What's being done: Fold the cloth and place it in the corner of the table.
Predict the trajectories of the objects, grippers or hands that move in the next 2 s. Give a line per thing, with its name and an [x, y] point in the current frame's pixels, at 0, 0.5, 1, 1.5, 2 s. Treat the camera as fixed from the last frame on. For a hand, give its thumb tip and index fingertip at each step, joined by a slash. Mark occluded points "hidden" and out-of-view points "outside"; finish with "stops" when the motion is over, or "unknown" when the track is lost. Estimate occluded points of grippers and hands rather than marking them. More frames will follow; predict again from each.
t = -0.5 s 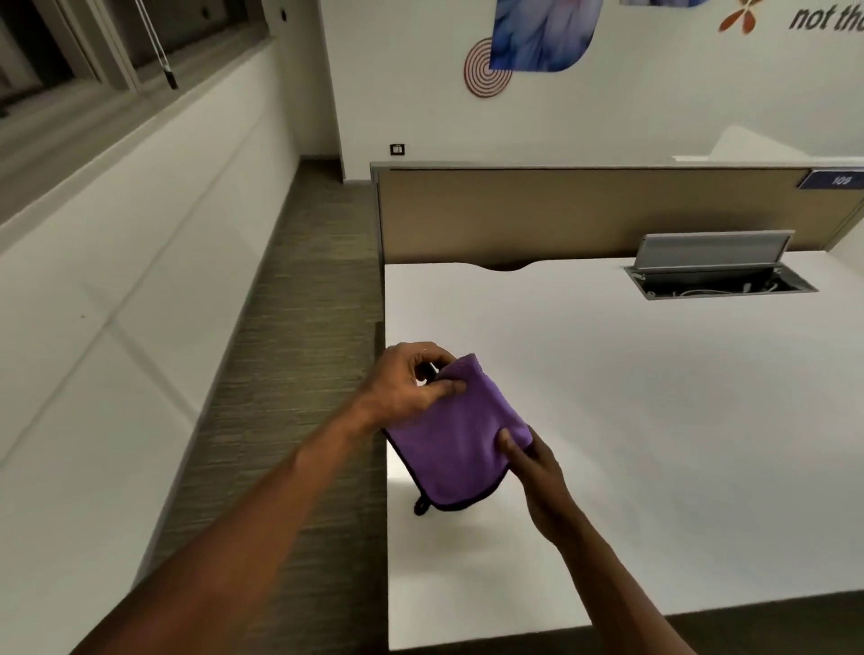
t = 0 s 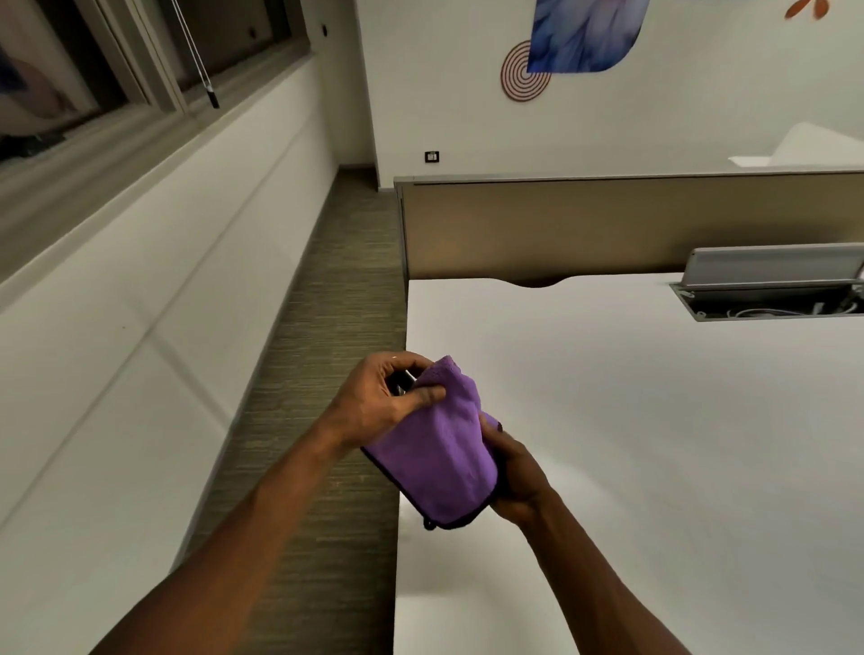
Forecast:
purple cloth with black trim: [437, 448] [433, 364] [443, 305] stops
left hand: [442, 393]/[445, 379] [397, 332]/[397, 320] [409, 276]/[407, 274] [422, 311]/[409, 295] [430, 333]/[435, 325]
right hand: [475, 420]/[454, 414] [487, 357]/[488, 343] [479, 269]/[479, 265] [474, 305]/[485, 300] [467, 334]/[466, 324]

